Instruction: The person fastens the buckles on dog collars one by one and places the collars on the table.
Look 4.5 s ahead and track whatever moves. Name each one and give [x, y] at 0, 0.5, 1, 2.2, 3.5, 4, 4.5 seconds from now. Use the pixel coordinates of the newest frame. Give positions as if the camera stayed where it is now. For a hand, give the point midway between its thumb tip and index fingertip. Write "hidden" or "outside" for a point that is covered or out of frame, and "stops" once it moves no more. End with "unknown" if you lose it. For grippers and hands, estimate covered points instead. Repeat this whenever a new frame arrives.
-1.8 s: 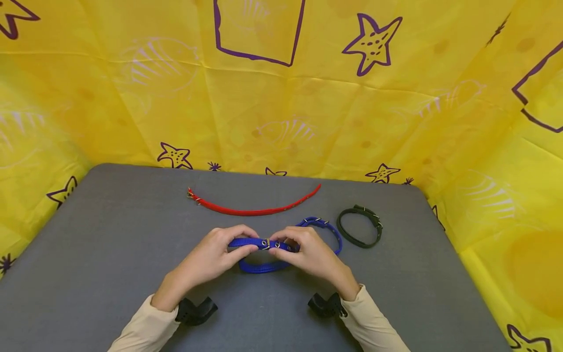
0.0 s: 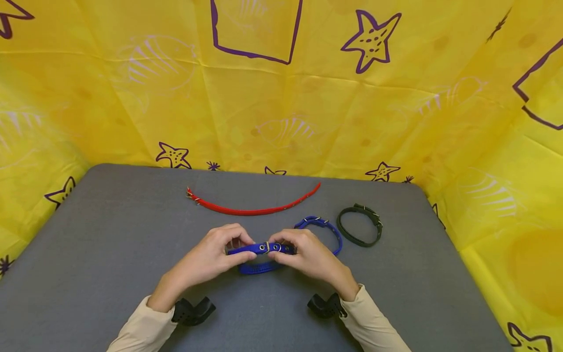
left hand: [250, 255] [249, 253] [254, 249] [262, 250] stops
right hand: [265, 253] [265, 251] [268, 249] [269, 246] [271, 240] stops

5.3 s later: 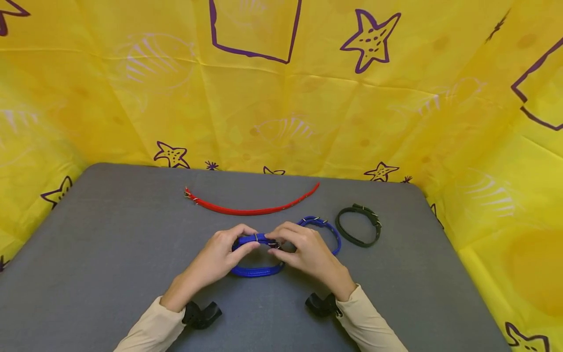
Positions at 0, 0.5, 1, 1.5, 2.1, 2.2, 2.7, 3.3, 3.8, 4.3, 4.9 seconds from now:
blue dog collar: [256, 255] [250, 252] [243, 252] [235, 247] [249, 248] [253, 249] [259, 247] stops
left hand: [256, 244] [243, 239] [231, 233] [219, 233] [227, 238] [230, 239] [226, 231] [206, 217] [192, 202] [186, 194] [186, 191]
right hand: [264, 248] [263, 245] [262, 250] [256, 255] [263, 248] [265, 247] [275, 237] [292, 216] [299, 202] [303, 196] [305, 202]

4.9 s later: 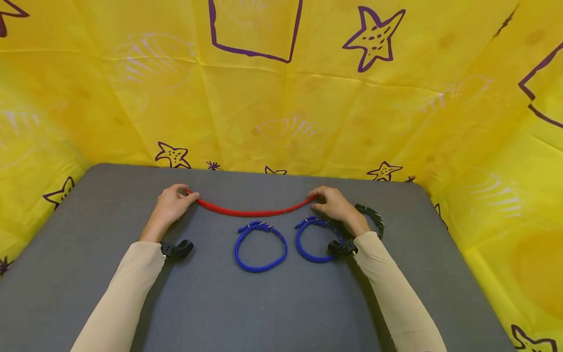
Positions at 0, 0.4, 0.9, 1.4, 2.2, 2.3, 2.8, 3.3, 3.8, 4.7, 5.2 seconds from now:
red dog collar: [253, 214] [253, 222] [250, 218] [250, 218] [257, 257] [258, 263] [260, 282] [261, 290] [262, 286] [267, 291] [268, 292]
left hand: [187, 192] [187, 195] [184, 185] [181, 179] [200, 191] [202, 193] [217, 207] [226, 214] [225, 214] [232, 219] [238, 225]
right hand: [307, 202] [307, 206] [308, 203] [310, 201] [313, 220] [312, 223] [306, 232] [298, 234] [294, 227] [284, 238] [279, 245]

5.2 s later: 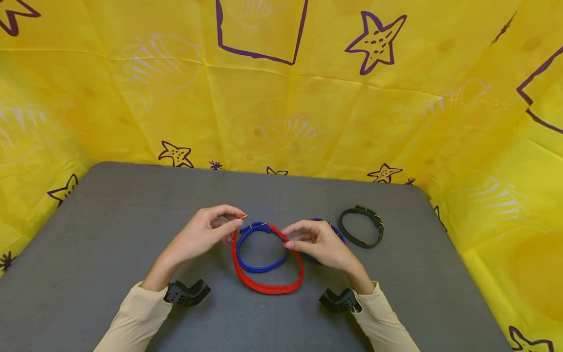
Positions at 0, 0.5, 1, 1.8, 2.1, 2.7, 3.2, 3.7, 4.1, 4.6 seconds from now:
left hand: [240, 223] [252, 232] [252, 239] [255, 239] [260, 244] stops
right hand: [281, 244] [274, 247] [274, 249] stops

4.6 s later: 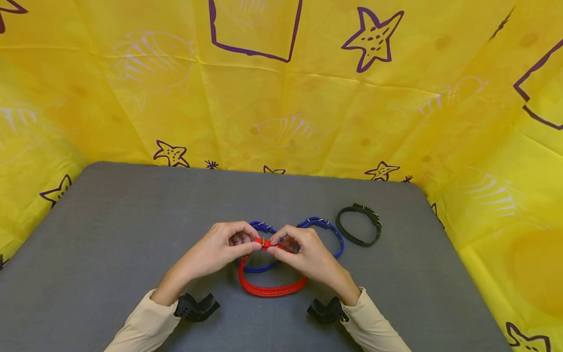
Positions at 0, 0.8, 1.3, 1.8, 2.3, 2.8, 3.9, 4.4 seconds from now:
left hand: [255, 247] [253, 249] [256, 250] [245, 246] [243, 258] [250, 260] [252, 253] [252, 254]

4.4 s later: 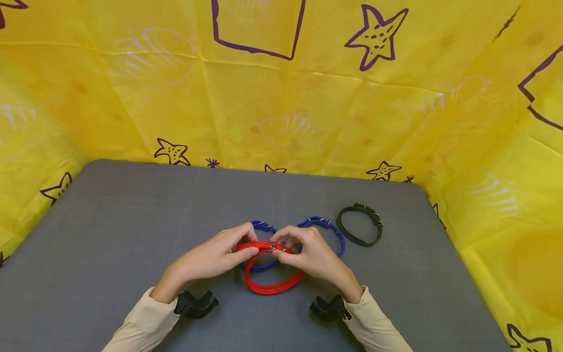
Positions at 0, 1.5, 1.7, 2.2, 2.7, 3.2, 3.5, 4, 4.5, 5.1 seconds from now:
red dog collar: [272, 288] [267, 290] [262, 289] [255, 289] [249, 288] [248, 288] [247, 288] [250, 293] [255, 280] [266, 282]
left hand: [253, 253] [260, 261] [262, 262] [255, 264] [258, 264] [259, 263] [257, 260] [255, 258] [253, 246] [253, 241]

